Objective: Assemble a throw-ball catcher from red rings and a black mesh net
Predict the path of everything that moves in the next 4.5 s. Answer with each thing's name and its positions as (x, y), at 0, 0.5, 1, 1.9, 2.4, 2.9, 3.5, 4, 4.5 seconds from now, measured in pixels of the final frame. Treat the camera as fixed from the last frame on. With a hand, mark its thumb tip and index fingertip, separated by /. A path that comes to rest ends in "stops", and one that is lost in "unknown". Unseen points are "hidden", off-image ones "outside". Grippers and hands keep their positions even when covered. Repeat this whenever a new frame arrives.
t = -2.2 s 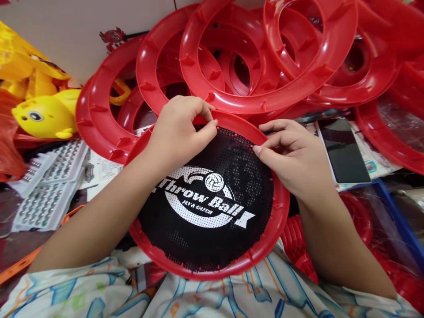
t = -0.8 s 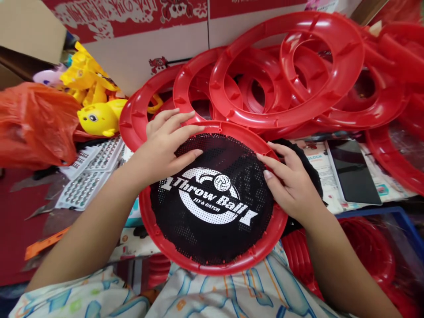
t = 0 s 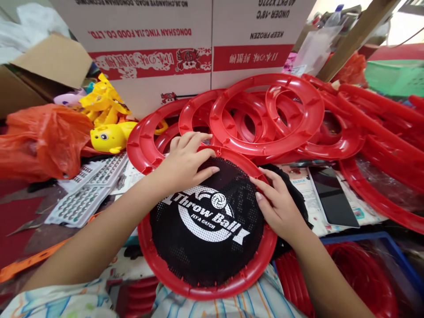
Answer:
red ring with black mesh net: (207, 221) (217, 212) (190, 145) (160, 137) (186, 145) (180, 147) (147, 143) (132, 143) (78, 118)
red plastic ring: (266, 115) (266, 115) (266, 115) (251, 107) (243, 103) (206, 143) (184, 115) (192, 75) (205, 13)
left hand: (215, 168)/(212, 158) (141, 212)/(149, 212) (74, 183)/(113, 151) (85, 156)/(104, 137) (114, 161)/(140, 145) (113, 156)/(138, 144) (115, 154)/(127, 138) (134, 169)/(126, 138) (143, 187)/(91, 154)
right hand: (258, 193)/(247, 177) (268, 194)/(271, 179) (303, 152)/(317, 104) unknown

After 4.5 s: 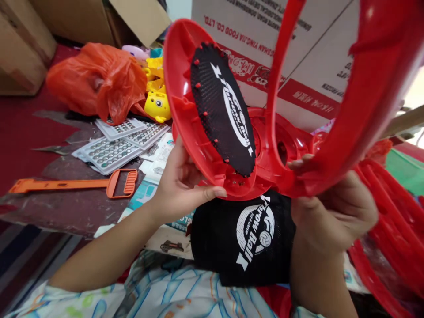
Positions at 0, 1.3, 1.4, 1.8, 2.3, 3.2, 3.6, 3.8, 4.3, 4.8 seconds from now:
red ring with black mesh net: (217, 110) (361, 107) (363, 107) (382, 112) (371, 123) (367, 119) (367, 126) (355, 128) (350, 135) (361, 152)
red plastic ring: (344, 79) (387, 105) (386, 106) (392, 111) (377, 121) (371, 120) (374, 127) (365, 129) (365, 137) (368, 152)
left hand: (226, 185)/(206, 141) (309, 250)/(359, 174) (311, 253)/(364, 179) (310, 248)/(365, 175) (300, 235)/(368, 183) (299, 242)/(354, 172) (308, 244)/(367, 182) (306, 240)/(368, 185) (313, 245)/(371, 179) (314, 253)/(407, 211)
right hand: (285, 193)/(314, 157) (302, 229)/(341, 207) (304, 230)/(340, 209) (304, 232)/(340, 210) (304, 231)/(338, 207) (298, 234)/(337, 212) (304, 232)/(343, 212) (304, 234)/(339, 214) (303, 238)/(344, 221) (301, 241)/(332, 226)

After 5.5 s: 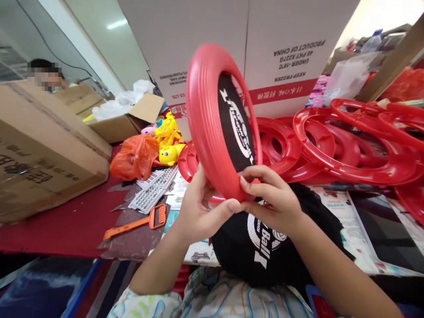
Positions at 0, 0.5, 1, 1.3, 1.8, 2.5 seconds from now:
red ring with black mesh net: (222, 125) (232, 171) (193, 204) (194, 209) (184, 207) (183, 203)
red plastic ring: (229, 122) (233, 156) (193, 196) (193, 202) (183, 197) (182, 195)
left hand: (244, 203)/(233, 167) (176, 221)/(149, 196) (144, 216)/(129, 206) (147, 221)/(141, 211) (142, 209)/(139, 190) (138, 207)/(139, 189)
right hand: (238, 203)/(239, 191) (307, 161)/(387, 36) (256, 174)/(248, 165) (207, 251)/(208, 208) (199, 233)/(210, 187) (208, 236)/(204, 187)

